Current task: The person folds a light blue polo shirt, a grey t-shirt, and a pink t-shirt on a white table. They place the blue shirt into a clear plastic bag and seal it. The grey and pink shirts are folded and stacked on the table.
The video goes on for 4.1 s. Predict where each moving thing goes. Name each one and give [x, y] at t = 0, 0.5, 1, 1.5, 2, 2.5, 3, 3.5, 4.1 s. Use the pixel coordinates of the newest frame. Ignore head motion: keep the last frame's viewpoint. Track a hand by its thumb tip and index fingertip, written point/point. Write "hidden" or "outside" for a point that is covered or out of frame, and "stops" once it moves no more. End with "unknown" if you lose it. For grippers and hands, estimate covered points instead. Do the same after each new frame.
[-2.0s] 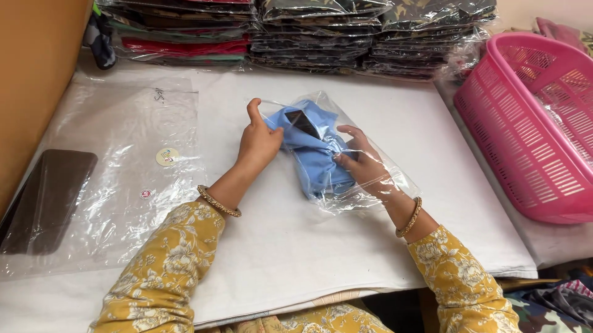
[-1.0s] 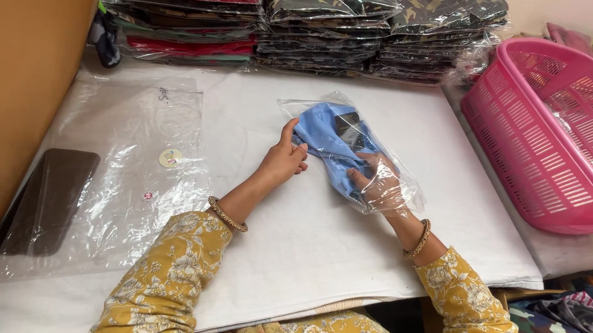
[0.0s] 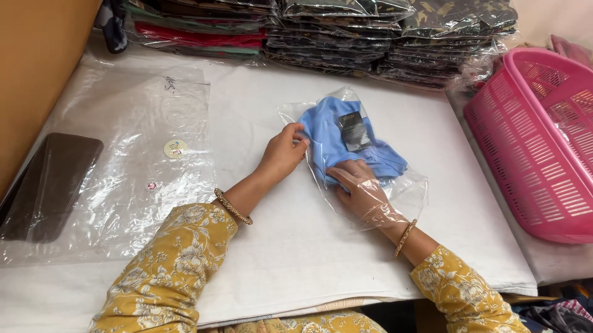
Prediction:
light blue shirt: [347, 146] [352, 158] [343, 160] [344, 156] [348, 158] [343, 155] [341, 157] [349, 154] [353, 180]
clear plastic bag: [354, 159] [360, 167] [345, 167] [346, 159] [350, 161] [348, 159] [347, 161] [357, 161] [367, 193]
left hand: [308, 142]/[303, 128] [306, 138]/[302, 131] [302, 134]/[287, 117] [387, 224]/[411, 211] [396, 229]/[413, 206] [399, 232]/[416, 211] [398, 230]/[415, 208] [409, 232]/[436, 202] [311, 150]/[299, 132]
right hand: [335, 192]/[332, 166] [358, 203]/[344, 180] [356, 177]/[358, 156] [323, 168]/[319, 141] [294, 137]/[300, 129] [298, 135]/[289, 122] [297, 144]/[290, 120] [306, 146]/[305, 121] [344, 201]/[329, 180]

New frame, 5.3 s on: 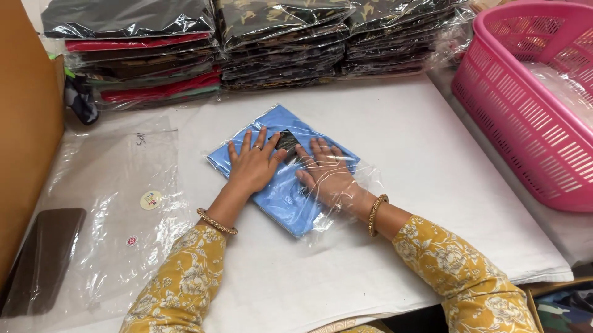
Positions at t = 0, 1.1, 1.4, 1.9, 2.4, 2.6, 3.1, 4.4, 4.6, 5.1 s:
light blue shirt: [283, 168] [294, 169] [289, 176] [292, 168] [317, 107] [349, 148] [293, 165] [312, 163] stops
clear plastic bag: [293, 178] [300, 183] [293, 190] [294, 180] [306, 135] [344, 188] [295, 184] [316, 180] [316, 180] [314, 176]
left hand: [283, 150]/[278, 133] [276, 168]/[270, 137] [295, 261]/[303, 230] [271, 208]/[246, 173] [342, 156]/[356, 105] [407, 215]/[427, 154] [236, 146]/[234, 142] [310, 222]/[305, 192] [318, 222]/[327, 197] [306, 224]/[313, 215]
right hand: [299, 176]/[300, 146] [344, 305]/[331, 255] [329, 225]/[313, 188] [389, 130]/[372, 125] [391, 130]/[377, 130] [395, 129]/[380, 129] [337, 185]/[334, 171] [361, 169]/[356, 156] [370, 188]/[360, 179] [353, 210]/[342, 182]

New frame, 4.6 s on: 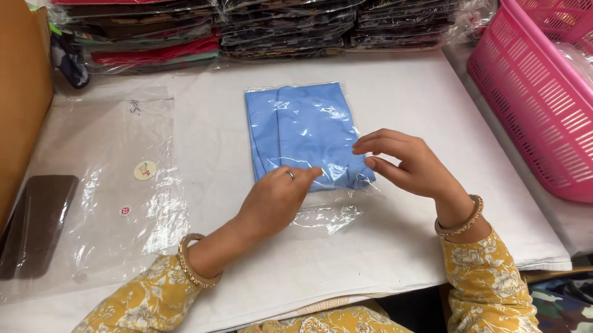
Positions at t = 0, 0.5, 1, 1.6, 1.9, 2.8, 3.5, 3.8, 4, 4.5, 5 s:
light blue shirt: [306, 137] [302, 134] [311, 142] [306, 137] [320, 133] [312, 138] [304, 138] [303, 135] [300, 129] [302, 168] [290, 122]
clear plastic bag: [309, 155] [308, 151] [317, 153] [319, 152] [332, 147] [324, 154] [311, 154] [307, 149] [304, 148] [303, 179] [292, 140]
left hand: [310, 198]/[321, 174] [297, 200]/[305, 191] [286, 208]/[286, 190] [298, 188]/[293, 170] [300, 188]/[293, 169] [275, 168]/[273, 131] [289, 167]/[291, 140] [277, 159]/[278, 132] [279, 203]/[288, 175] [250, 233]/[253, 230] [252, 202]/[252, 187]
right hand: [366, 166]/[356, 156] [347, 188]/[338, 160] [331, 187]/[328, 158] [325, 148]/[322, 128] [324, 136]/[320, 116] [302, 204]/[283, 182] [337, 181]/[352, 147] [332, 241]/[327, 202] [376, 208]/[365, 192] [367, 211]/[359, 209] [351, 191]/[340, 177]

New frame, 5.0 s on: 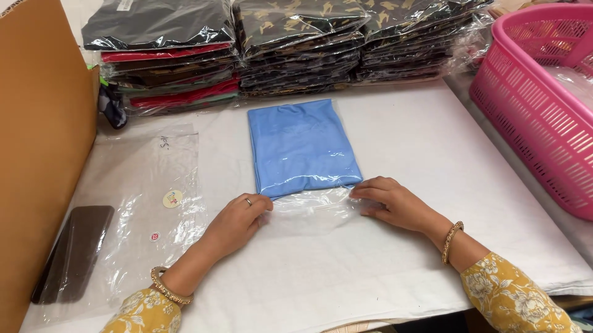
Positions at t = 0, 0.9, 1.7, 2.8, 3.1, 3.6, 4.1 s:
light blue shirt: [302, 148] [303, 171] [329, 132] [309, 184] [308, 175] [303, 175] [308, 178]
clear plastic bag: [305, 165] [303, 174] [329, 132] [309, 184] [308, 176] [303, 177] [308, 178]
left hand: [269, 223]/[268, 209] [284, 220]/[299, 206] [279, 120]/[280, 104] [255, 208]/[256, 179] stops
right hand: [363, 211]/[352, 198] [350, 188]/[357, 200] [392, 160]/[389, 137] [378, 185]/[365, 184] [378, 168]/[368, 160] [341, 198]/[343, 158] [339, 193]/[342, 162]

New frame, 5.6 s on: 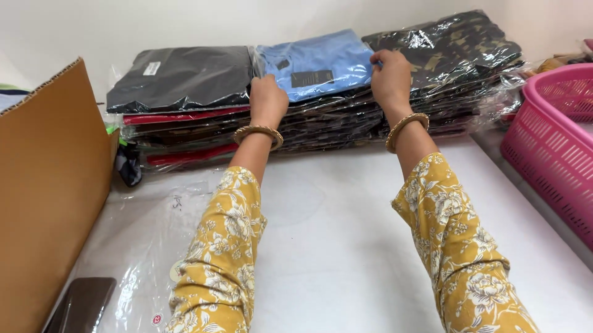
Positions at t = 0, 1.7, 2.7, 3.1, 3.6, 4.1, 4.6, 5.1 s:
light blue shirt: [315, 67] [330, 83] stops
clear plastic bag: [315, 67] [330, 83] stops
grey t-shirt: hidden outside [309, 241] [469, 182] [459, 223] [390, 222] [405, 223] [330, 208]
pink t-shirt: hidden hidden [355, 309] [330, 299] hidden hidden hidden hidden
left hand: [280, 90]/[276, 78] outside [343, 326]/[348, 281] [269, 272]/[271, 250] unknown
right hand: [374, 67]/[373, 59] [306, 308]/[291, 276] [355, 238]/[345, 217] [543, 134]/[530, 136] [470, 155]/[457, 149] [402, 187]/[396, 160] [393, 193]/[393, 177] [460, 201]/[462, 176]

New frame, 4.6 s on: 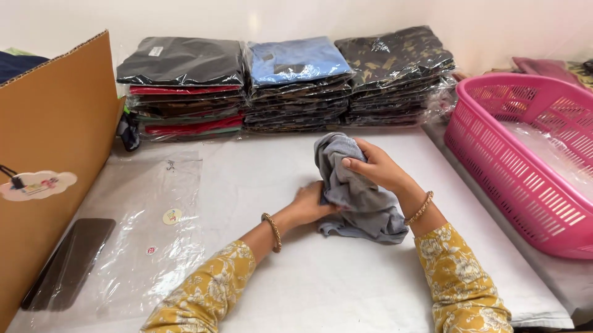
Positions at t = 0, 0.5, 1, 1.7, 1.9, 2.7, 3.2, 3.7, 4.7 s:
grey t-shirt: [357, 192] [289, 166] [260, 198] [297, 188] [258, 177] [287, 111] [292, 219] [294, 225] [304, 218]
left hand: [335, 205]/[317, 181] [175, 154]/[187, 125] [168, 137]/[160, 114] [215, 227]/[218, 219] [147, 198]/[153, 197] [101, 112]/[95, 109] [168, 315]/[174, 297] outside [168, 253]/[175, 241]
right hand: [346, 165]/[347, 154] [396, 169]/[397, 148] [386, 169]/[386, 158] [312, 224]/[300, 200] [372, 182]/[359, 172] [467, 118]/[459, 107] [431, 253]/[421, 246] [449, 266]/[438, 266] [430, 229]/[423, 222]

